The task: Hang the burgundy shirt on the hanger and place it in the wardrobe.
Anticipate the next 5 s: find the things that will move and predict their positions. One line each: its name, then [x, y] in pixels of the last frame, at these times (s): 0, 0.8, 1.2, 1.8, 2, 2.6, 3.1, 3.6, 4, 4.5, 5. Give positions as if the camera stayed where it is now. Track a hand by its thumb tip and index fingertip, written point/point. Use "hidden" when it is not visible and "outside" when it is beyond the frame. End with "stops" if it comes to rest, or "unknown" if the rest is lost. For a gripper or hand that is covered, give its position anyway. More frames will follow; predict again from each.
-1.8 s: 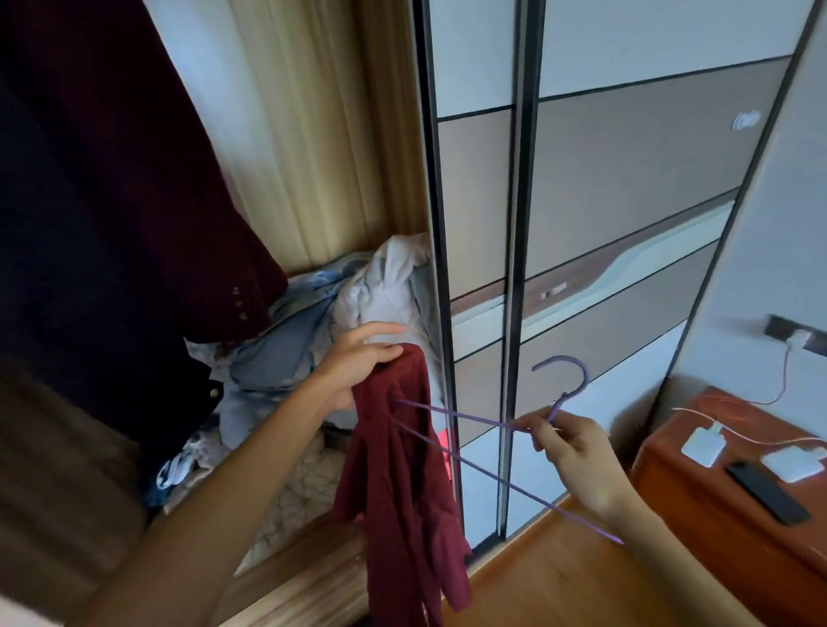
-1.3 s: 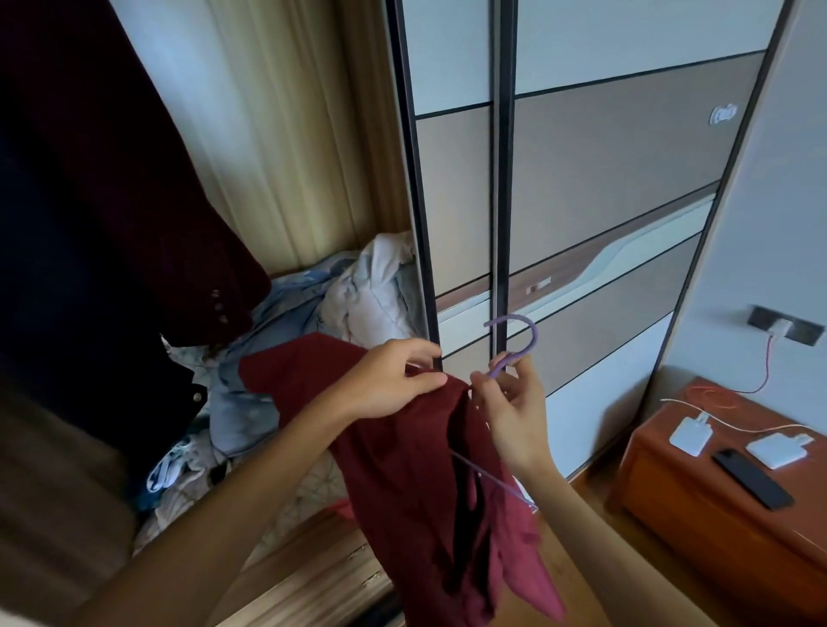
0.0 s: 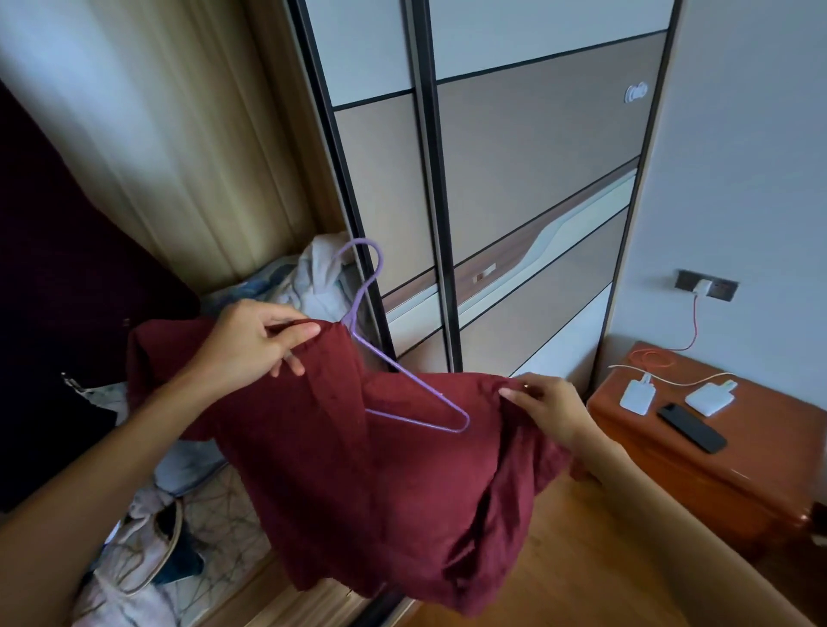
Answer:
burgundy shirt: [368, 472] [415, 439] [379, 387] [311, 188] [243, 92] outside outside outside outside outside outside
purple hanger: [355, 331] [356, 277] [330, 215] outside outside outside outside outside outside outside outside
left hand: [313, 327]/[318, 331] [332, 310]/[339, 316] [316, 238]/[327, 257] outside/[171, 2] outside outside outside outside outside outside [274, 225]/[277, 218]
right hand: [501, 393]/[507, 401] [413, 302]/[392, 288] [386, 267]/[415, 284] outside/[356, 88] outside outside outside outside outside outside [340, 174]/[348, 159]

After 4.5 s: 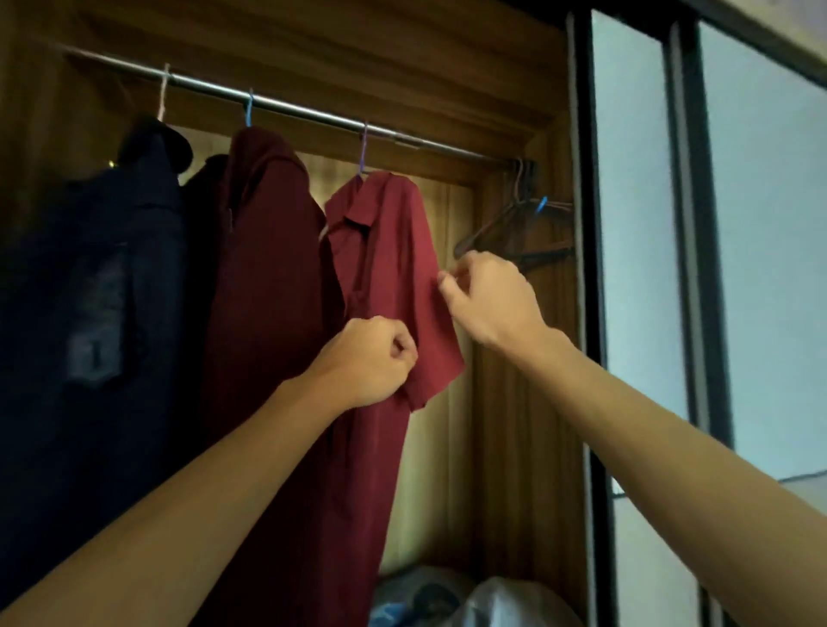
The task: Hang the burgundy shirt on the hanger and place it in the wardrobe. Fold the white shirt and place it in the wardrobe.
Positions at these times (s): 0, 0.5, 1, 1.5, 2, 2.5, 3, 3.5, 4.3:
left hand: [411, 352]/[414, 360] outside unknown
right hand: [440, 273]/[452, 277] outside/[686, 616] unknown

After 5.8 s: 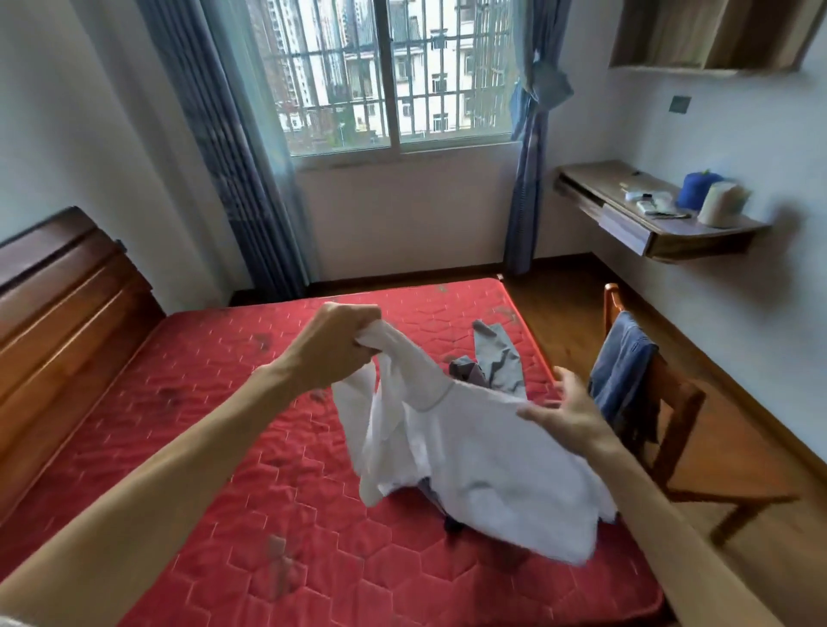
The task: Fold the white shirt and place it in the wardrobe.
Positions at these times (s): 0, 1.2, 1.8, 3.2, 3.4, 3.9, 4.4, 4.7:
white shirt: [472, 446] [262, 413] [266, 548] [289, 536] [267, 512] [234, 323] [217, 284] [248, 414]
left hand: [369, 343]/[368, 344] [58, 317]/[46, 316] [208, 492]/[209, 395] [165, 448]/[169, 444] [151, 435]/[138, 433] [74, 235]/[81, 236] [61, 272]/[63, 273] [110, 455]/[117, 444]
right hand: [515, 410]/[545, 374] [157, 466]/[174, 487] [162, 450]/[165, 460] [242, 488]/[245, 457] [312, 419]/[311, 419] [280, 220]/[272, 220] [257, 253]/[248, 253] [287, 424]/[270, 421]

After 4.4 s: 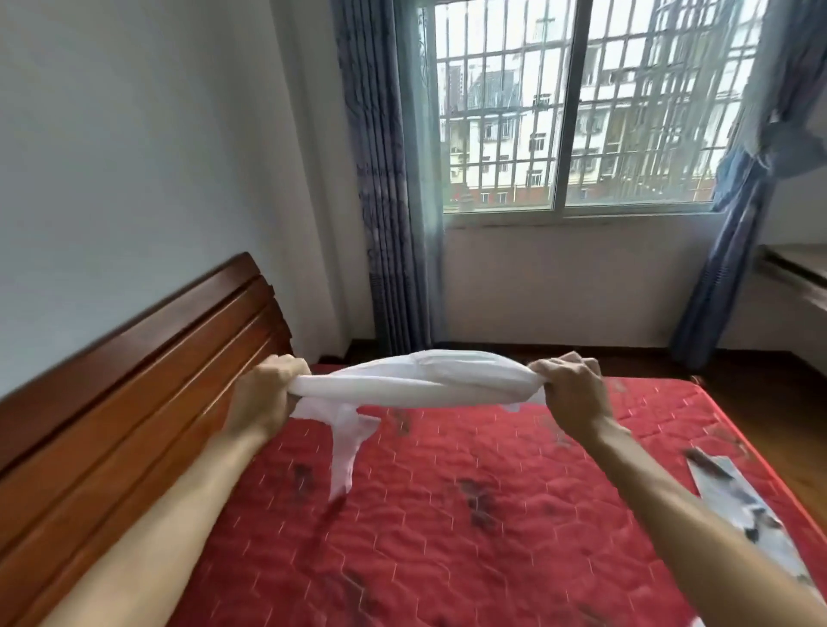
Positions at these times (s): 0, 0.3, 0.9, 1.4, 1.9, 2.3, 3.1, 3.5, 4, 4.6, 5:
white shirt: [420, 381] [428, 558] outside outside outside outside outside outside outside outside outside
left hand: [299, 386]/[303, 388] outside outside outside outside outside outside outside outside outside outside/[497, 626]
right hand: [554, 385]/[533, 380] outside outside outside outside outside outside [508, 599]/[540, 602] [525, 570]/[511, 567] [616, 544]/[617, 541] [695, 582]/[685, 571]

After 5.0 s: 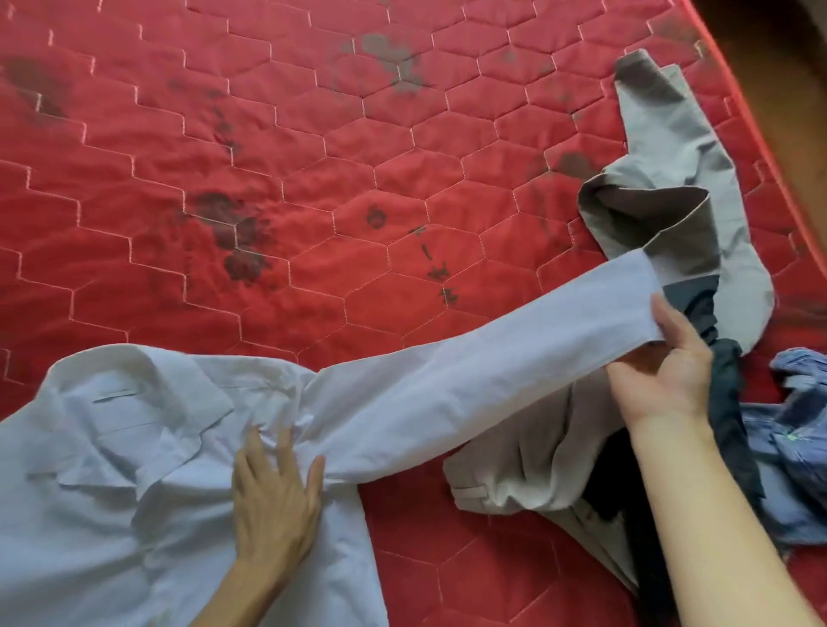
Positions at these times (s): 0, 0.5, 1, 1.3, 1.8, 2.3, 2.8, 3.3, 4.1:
white shirt: [181, 530] [120, 626] [251, 561] [261, 546] [235, 528] [183, 525] [180, 536] [150, 572] [208, 579]
left hand: [315, 461]/[282, 430] [221, 515]/[236, 480] outside outside outside outside outside outside outside
right hand: [642, 299]/[620, 279] [359, 379]/[360, 371] outside outside outside outside outside outside [251, 501]/[285, 484]

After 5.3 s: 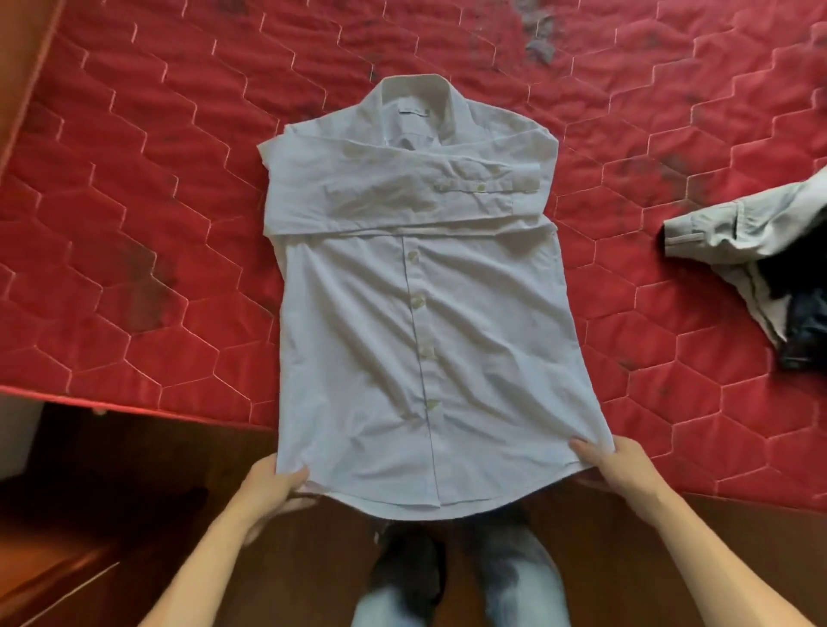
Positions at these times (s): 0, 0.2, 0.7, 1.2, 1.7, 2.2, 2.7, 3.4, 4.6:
white shirt: [424, 310] [419, 295] [412, 183] [416, 179] [399, 221] [395, 237] [398, 239] [401, 248] [312, 209]
left hand: [310, 472]/[310, 458] [270, 429]/[258, 402] [251, 147]/[261, 132] [296, 164]/[259, 164] [288, 244]/[271, 266] [259, 311]/[249, 314] [321, 211]/[317, 196] [347, 238]/[346, 209] [268, 224]/[269, 243]
right hand: [571, 444]/[571, 446] [585, 409]/[589, 393] [554, 127]/[546, 116] [524, 162]/[561, 151] [527, 246]/[540, 258] [538, 256]/[541, 285] [480, 196]/[471, 178] [514, 221]/[545, 221] [274, 268]/[290, 243]

